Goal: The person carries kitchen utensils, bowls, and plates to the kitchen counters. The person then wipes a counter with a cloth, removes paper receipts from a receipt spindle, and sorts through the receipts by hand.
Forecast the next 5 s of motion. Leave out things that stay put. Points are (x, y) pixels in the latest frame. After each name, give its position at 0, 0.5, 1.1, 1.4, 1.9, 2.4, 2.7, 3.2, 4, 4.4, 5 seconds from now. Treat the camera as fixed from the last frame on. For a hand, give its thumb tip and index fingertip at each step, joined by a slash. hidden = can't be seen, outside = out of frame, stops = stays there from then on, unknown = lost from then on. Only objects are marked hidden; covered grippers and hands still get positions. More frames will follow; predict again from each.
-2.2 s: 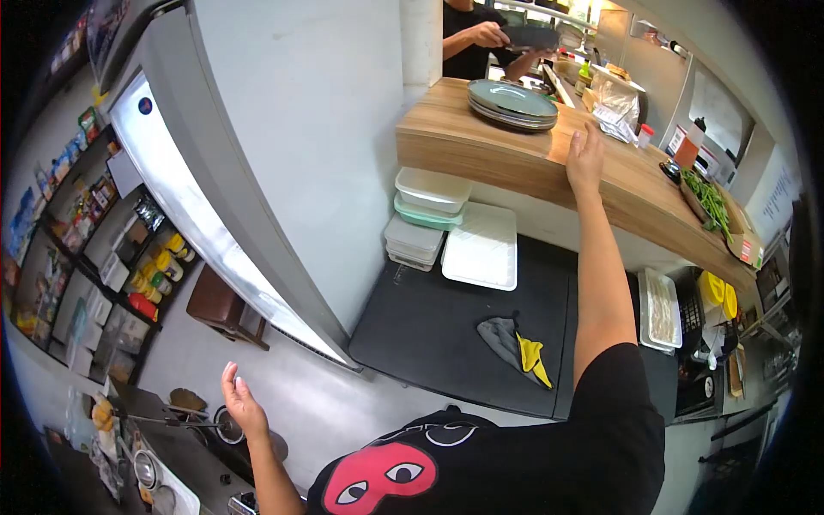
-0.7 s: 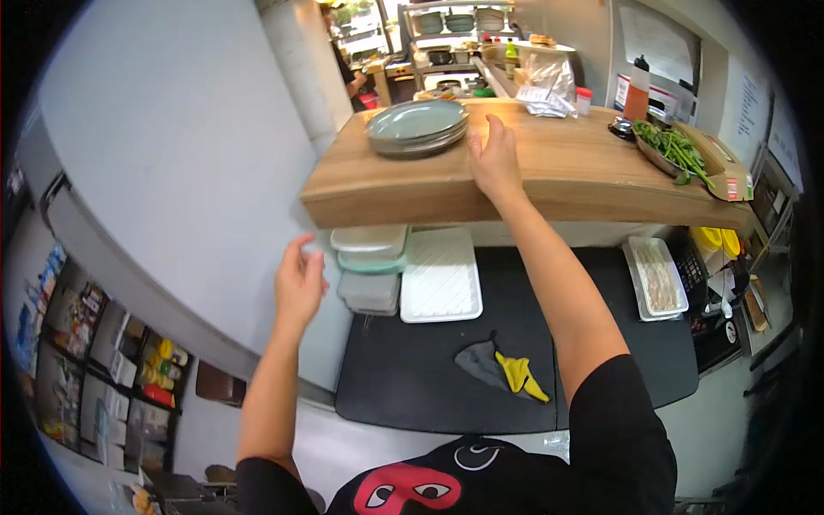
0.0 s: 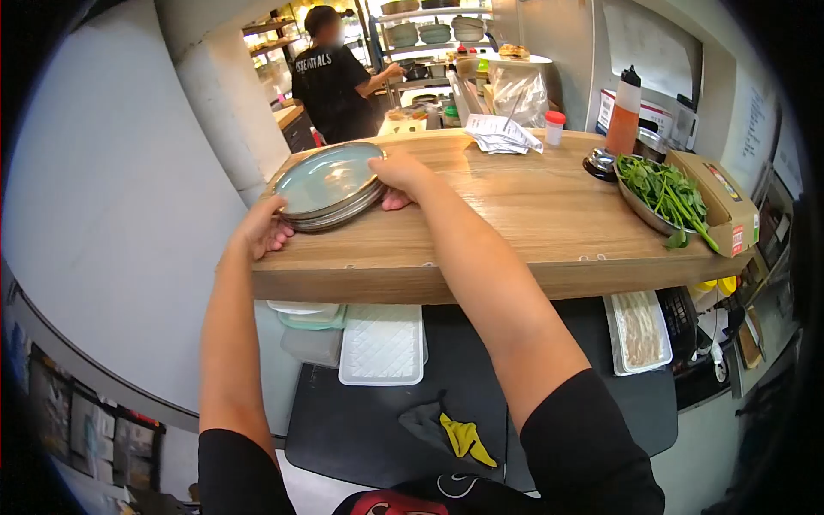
stack of green plates: (330, 185) (297, 193) (274, 418) (234, 489) outside (213, 506) (315, 419) (409, 199) (411, 184) (409, 183) hidden
left hand: (283, 196)/(290, 217) (255, 225)/(272, 224) (254, 477)/(249, 444) outside/(220, 501) outside outside/(199, 509) (261, 465)/(276, 442) (347, 231)/(363, 246) (349, 198)/(357, 221) (352, 197)/(352, 218) outside
right hand: (368, 161)/(380, 180) (340, 174)/(352, 172) (338, 425)/(324, 361) (279, 499)/(267, 447) outside/(185, 497) outside/(240, 484) (393, 436)/(388, 367) (465, 179)/(462, 190) (461, 167)/(458, 184) (464, 161)/(462, 172) (449, 175)/(458, 131)

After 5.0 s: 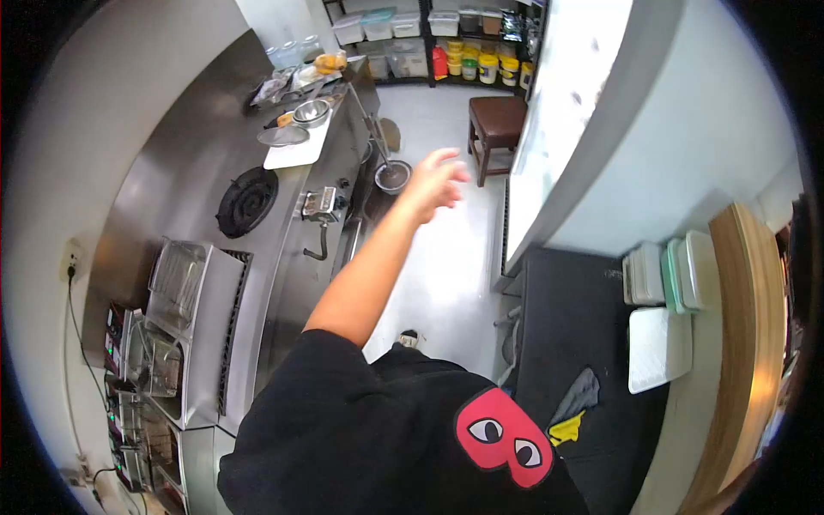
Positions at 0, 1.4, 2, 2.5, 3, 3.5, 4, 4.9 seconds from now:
small steel bowl: (310, 112) (312, 114) (274, 308) (319, 472) (315, 509) (272, 476) hidden hidden
left hand: (460, 165)/(458, 155) (314, 124)/(308, 132) (289, 327)/(274, 335) (338, 478)/(336, 490) outside outside outside (296, 401)/(297, 390)

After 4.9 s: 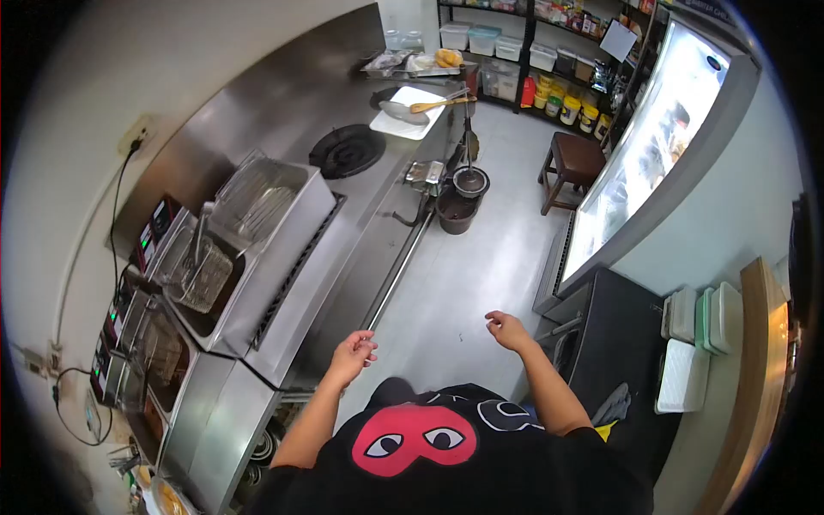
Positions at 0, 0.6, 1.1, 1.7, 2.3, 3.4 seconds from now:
white rectangular tray: (407, 112) (407, 112) (407, 112) (408, 116) (379, 73) outside
wooden spatula: (436, 104) (436, 104) (441, 104) (402, 79) (447, 367) outside
long-handled mesh skimmer: (407, 112) (407, 112) (407, 112) (402, 119) (499, 323) outside
left hand: (370, 345)/(372, 335) (450, 121)/(450, 113) (436, 103)/(435, 100) (420, 82)/(414, 79) (470, 306)/(465, 306) outside
right hand: (488, 325)/(488, 316) (531, 201)/(529, 197) (527, 141)/(524, 141) (427, 101)/(424, 98) (415, 62)/(412, 66) (189, 478)/(191, 480)

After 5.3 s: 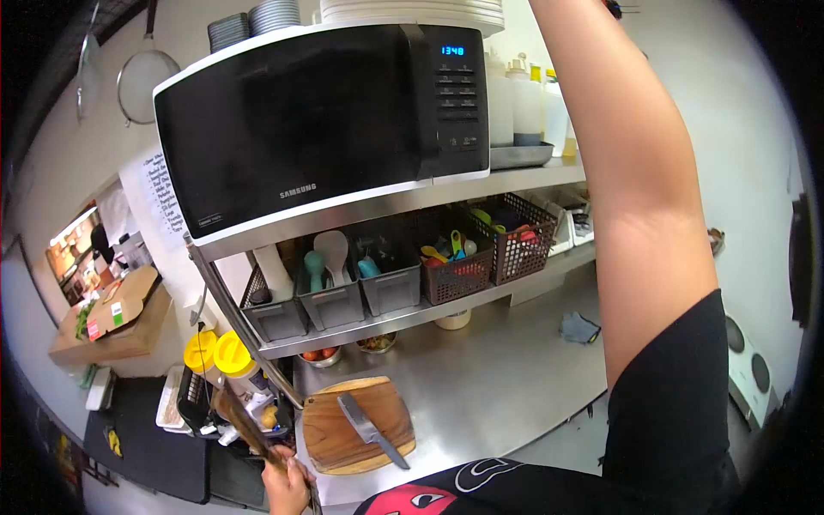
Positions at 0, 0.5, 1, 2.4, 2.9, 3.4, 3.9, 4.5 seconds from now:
wooden spatula: hidden hidden (365, 459) (377, 369) (402, 332) (610, 387) (682, 446) (701, 499)
long-handled mesh skimmer: hidden hidden (361, 446) (445, 409) (460, 395) (631, 455) hidden hidden

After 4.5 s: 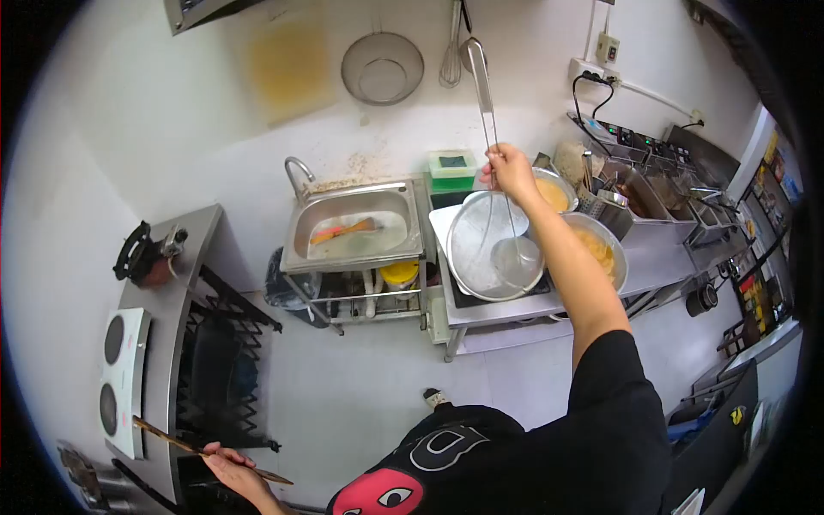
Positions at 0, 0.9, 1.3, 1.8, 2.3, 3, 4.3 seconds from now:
wooden spatula: (206, 453) (219, 361) (232, 344) (240, 330) (240, 337) (242, 358) (238, 361)
long-handled mesh skimmer: (494, 225) (447, 113) (461, 115) (442, 111) (443, 139) (457, 114) (487, 105)
left hand: (207, 454)/(217, 444) (223, 357)/(229, 358) (239, 339)/(243, 341) (251, 325)/(257, 330) (251, 335)/(256, 340) (251, 356)/(255, 360) (254, 360)/(258, 365)
right hand: (490, 155)/(486, 156) (453, 58)/(451, 55) (461, 64)/(462, 63) (447, 60)/(449, 62) (439, 73)/(432, 72) (452, 46)/(452, 56) (466, 59)/(473, 56)

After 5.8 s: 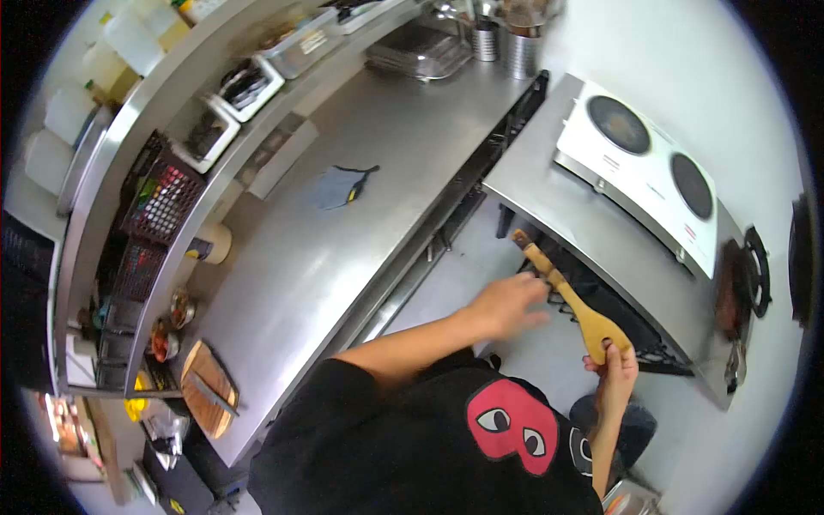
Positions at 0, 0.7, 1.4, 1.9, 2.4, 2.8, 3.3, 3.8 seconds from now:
wooden spatula: (570, 297) outside outside hidden hidden hidden hidden hidden
left hand: (542, 316)/(549, 288) outside (465, 3)/outside outside (653, 205)/(665, 204) (602, 394)/(604, 400) (577, 442)/(575, 442) outside
right hand: (612, 344)/(606, 339) (644, 211)/(635, 213) (630, 239)/(625, 243) (592, 332)/(592, 335) (397, 459)/(396, 458) (341, 436)/(341, 434) (330, 430)/(331, 427) (316, 449)/(316, 445)

